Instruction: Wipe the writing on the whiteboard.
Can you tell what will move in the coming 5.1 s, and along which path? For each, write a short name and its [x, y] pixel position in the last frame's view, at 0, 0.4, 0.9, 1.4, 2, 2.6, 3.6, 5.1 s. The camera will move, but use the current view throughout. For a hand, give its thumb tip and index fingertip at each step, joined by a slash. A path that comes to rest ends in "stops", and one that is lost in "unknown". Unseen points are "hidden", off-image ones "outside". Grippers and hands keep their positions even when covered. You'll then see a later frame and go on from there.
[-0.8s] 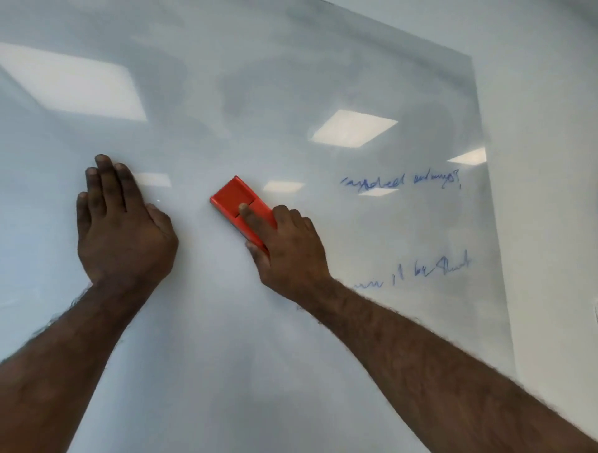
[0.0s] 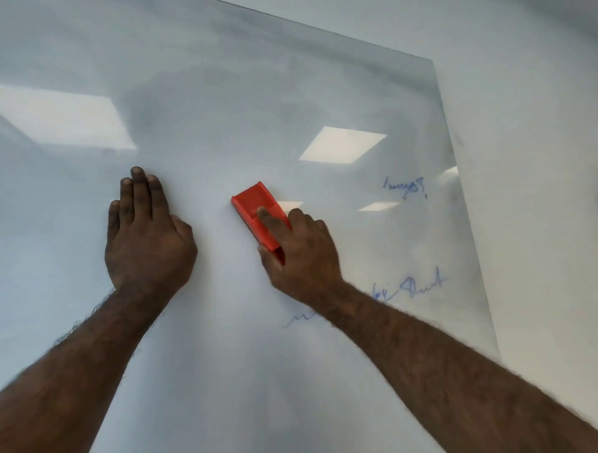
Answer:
red whiteboard eraser: [265, 220] [428, 209] [304, 187] [455, 202] [283, 204] [328, 271] [291, 313] [393, 342]
left hand: [171, 217]/[144, 178] [176, 219]/[155, 181] [182, 219]/[158, 181] [198, 217]/[174, 177] [198, 221]/[177, 181] [203, 237]/[184, 198] [237, 280]/[219, 241] [239, 324]/[226, 281]
right hand: [262, 246]/[263, 206] [414, 220]/[437, 199] [295, 207]/[307, 170] [441, 209]/[468, 194] [292, 226]/[285, 188] [314, 291]/[332, 254] [290, 333]/[291, 293] [375, 359]/[404, 337]

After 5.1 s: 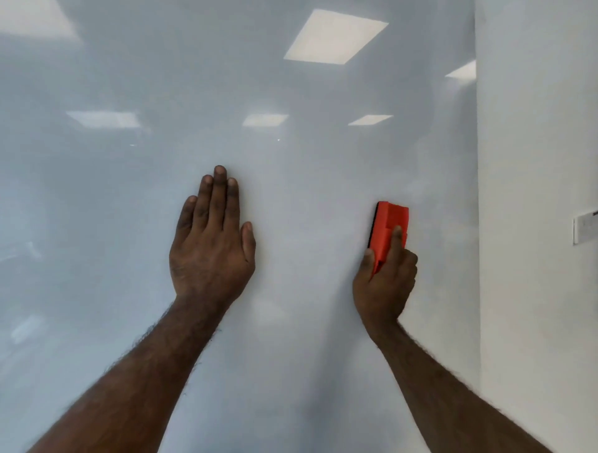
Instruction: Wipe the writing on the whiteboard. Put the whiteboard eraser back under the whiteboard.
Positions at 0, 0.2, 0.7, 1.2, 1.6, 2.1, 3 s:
red whiteboard eraser: [390, 236] [326, 280] [229, 394] outside outside outside outside
left hand: [241, 220]/[222, 176] [220, 259]/[205, 215] [132, 389]/[127, 337] outside outside outside outside
right hand: [371, 252]/[400, 231] [312, 299]/[334, 268] [217, 428]/[228, 384] outside outside outside outside

